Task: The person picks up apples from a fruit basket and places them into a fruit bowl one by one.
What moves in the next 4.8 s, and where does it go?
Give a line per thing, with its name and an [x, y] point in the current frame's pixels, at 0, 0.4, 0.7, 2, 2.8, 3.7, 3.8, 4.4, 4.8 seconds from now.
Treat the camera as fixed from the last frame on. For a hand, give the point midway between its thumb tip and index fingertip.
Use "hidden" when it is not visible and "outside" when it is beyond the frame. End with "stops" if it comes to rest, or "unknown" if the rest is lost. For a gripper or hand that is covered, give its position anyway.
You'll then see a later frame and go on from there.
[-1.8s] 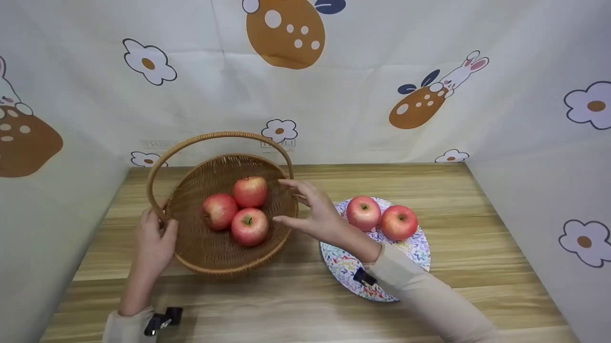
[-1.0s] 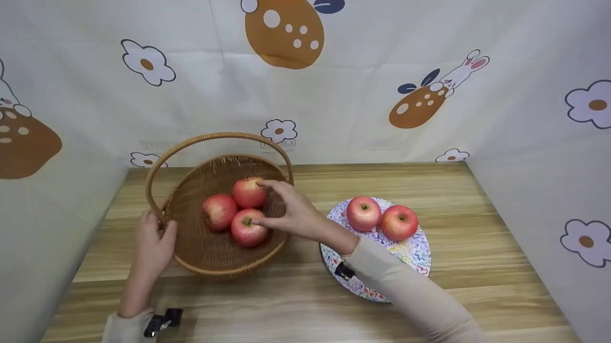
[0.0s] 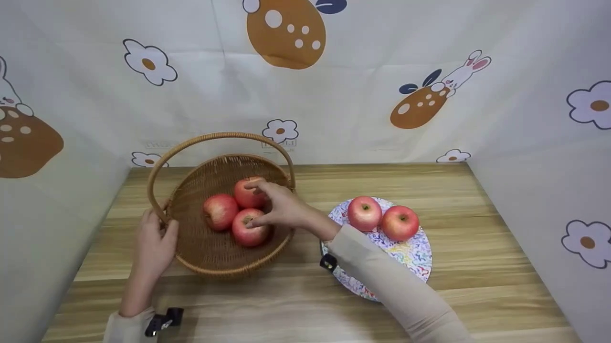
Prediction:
red apple: [251, 228] [251, 228] [251, 228] [244, 234] stops
right hand: [243, 208] [243, 216] [244, 219] [237, 235] [237, 237] stops

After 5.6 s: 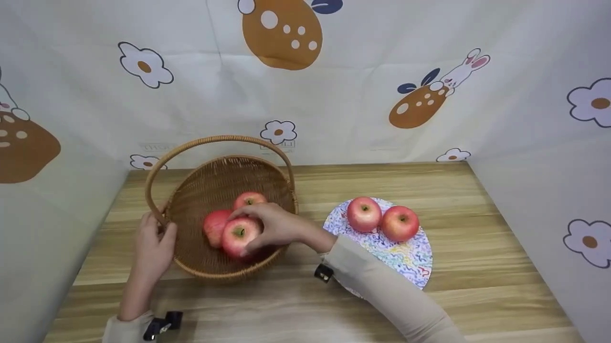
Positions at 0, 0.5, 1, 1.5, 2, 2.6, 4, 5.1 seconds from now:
red apple: [242, 238] [244, 236] [246, 233] [248, 232] [250, 233] [255, 232] [274, 232] [295, 237]
right hand: [232, 240] [234, 238] [236, 235] [239, 233] [241, 233] [245, 232] [266, 232] [288, 237]

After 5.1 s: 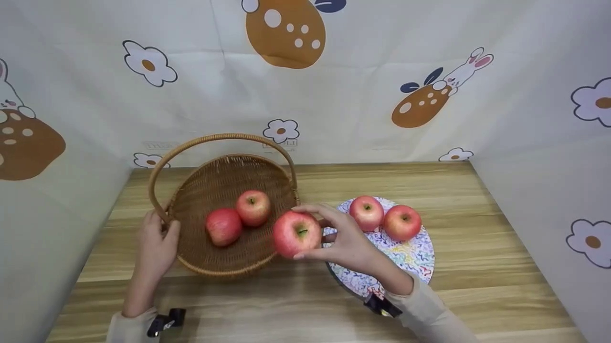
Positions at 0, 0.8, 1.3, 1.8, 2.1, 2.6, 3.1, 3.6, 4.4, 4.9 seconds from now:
red apple: [297, 235] [312, 237] [320, 237] [330, 235] [334, 236] [338, 237] [341, 240] [344, 241] stops
right hand: [290, 235] [304, 238] [314, 238] [324, 236] [328, 237] [333, 238] [335, 240] [338, 241] stops

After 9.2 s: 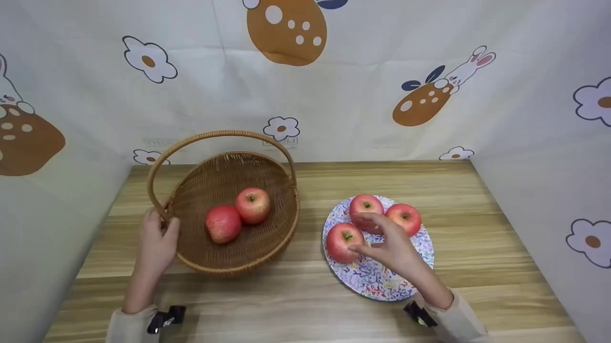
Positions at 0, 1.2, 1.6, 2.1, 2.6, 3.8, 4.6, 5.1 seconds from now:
right hand: [349, 234] [342, 231] [338, 232] [329, 231] [316, 227] [288, 218] [272, 214] [262, 213]

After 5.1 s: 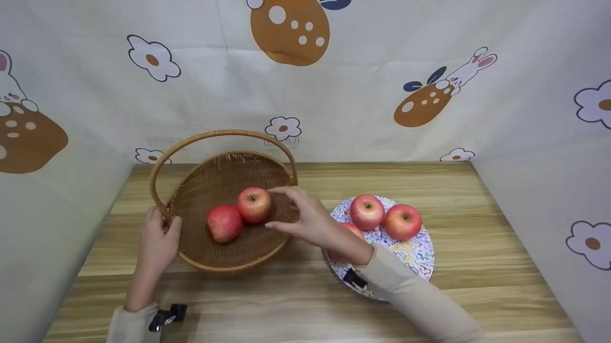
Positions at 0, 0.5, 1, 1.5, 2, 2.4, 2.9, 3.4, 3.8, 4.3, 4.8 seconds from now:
right hand: [264, 211] [259, 207] [255, 203] [252, 197] [249, 192] [248, 191] [246, 192] [245, 193] [245, 196] [242, 201] [243, 203]

